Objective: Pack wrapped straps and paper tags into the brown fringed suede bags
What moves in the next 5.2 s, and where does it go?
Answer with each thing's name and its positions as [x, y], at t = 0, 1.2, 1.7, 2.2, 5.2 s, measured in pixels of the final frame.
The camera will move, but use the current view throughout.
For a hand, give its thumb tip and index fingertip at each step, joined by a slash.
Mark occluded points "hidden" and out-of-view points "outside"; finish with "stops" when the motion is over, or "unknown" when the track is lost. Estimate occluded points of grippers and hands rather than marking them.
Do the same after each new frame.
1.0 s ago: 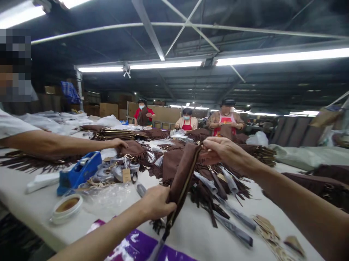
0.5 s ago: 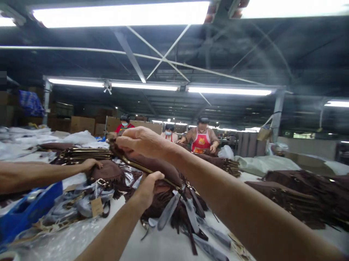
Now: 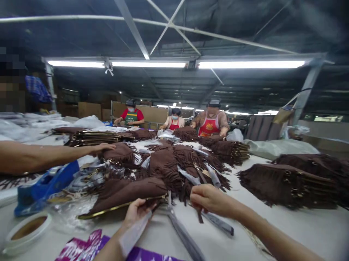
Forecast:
brown fringed suede bag: [128, 196] [134, 196] [135, 195] [140, 196] [140, 191]
left hand: [148, 202]/[150, 193] [160, 225]/[157, 232] [167, 211]/[163, 220] [170, 210]/[170, 216] [175, 198]/[177, 196]
right hand: [189, 198]/[194, 207] [165, 195]/[166, 207] [158, 203]/[163, 210] [161, 201]/[163, 212] [253, 184]/[261, 188]

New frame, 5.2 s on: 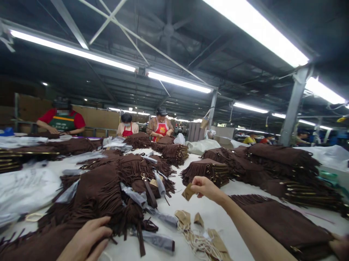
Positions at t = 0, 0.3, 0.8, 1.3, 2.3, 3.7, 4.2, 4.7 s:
brown fringed suede bag: [35, 245] [35, 245] [35, 245] [35, 245] [35, 245] hidden outside outside
brown paper tag with string: [188, 192] [169, 197] [168, 222] outside outside outside outside outside
left hand: [106, 242]/[111, 234] [146, 235]/[152, 208] [143, 236]/[138, 246] [131, 232]/[136, 244] outside unknown
right hand: [189, 187]/[194, 188] [172, 191]/[175, 191] [173, 215]/[174, 215] [123, 246]/[119, 241] outside [119, 229]/[118, 236] [111, 246]/[113, 255] [113, 248]/[115, 256]

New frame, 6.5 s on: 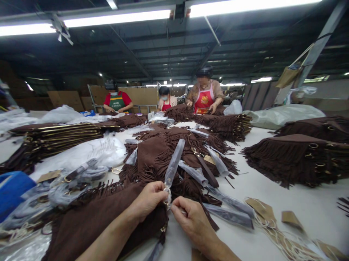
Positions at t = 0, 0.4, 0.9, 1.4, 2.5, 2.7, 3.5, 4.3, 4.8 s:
brown fringed suede bag: [104, 225] [102, 225] [102, 228] [101, 238] [97, 237] stops
brown paper tag with string: [198, 255] [198, 254] [199, 254] outside [195, 253] [195, 252] [195, 254] [196, 253] [179, 221]
left hand: [169, 197]/[167, 196] [169, 197]/[168, 197] [171, 202]/[171, 201] [163, 215]/[175, 218] [158, 198]/[159, 199] [160, 198]/[161, 200] [166, 204]/[167, 210] [169, 209]/[166, 217] [159, 200]/[154, 202]
right hand: [173, 207]/[175, 217] [170, 206]/[172, 218] [169, 204]/[178, 219] [168, 208]/[177, 220] [170, 206]/[167, 211] [170, 206]/[171, 214] [170, 204]/[174, 215] [173, 203]/[174, 211] [188, 222]/[174, 201]

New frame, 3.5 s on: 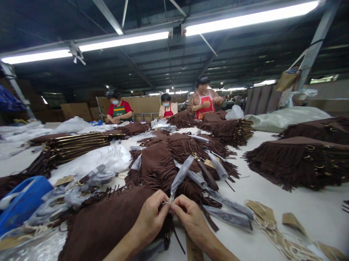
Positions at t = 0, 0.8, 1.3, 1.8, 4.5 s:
brown fringed suede bag: [112, 226] [112, 226] [112, 226] [112, 226] [157, 183]
brown paper tag with string: [194, 249] [195, 248] [178, 216] hidden hidden
left hand: [168, 203]/[169, 209] [170, 208]/[168, 216] [161, 198]/[157, 201] [169, 209]/[175, 204] [144, 180]/[145, 174]
right hand: [171, 204]/[175, 214] [174, 203]/[175, 211] [185, 217]/[174, 199] [175, 216]/[169, 214] [201, 185]/[200, 181]

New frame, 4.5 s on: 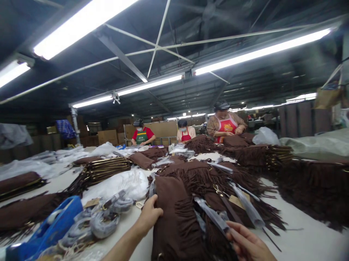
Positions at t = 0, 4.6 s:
left hand: [161, 213]/[162, 205] outside

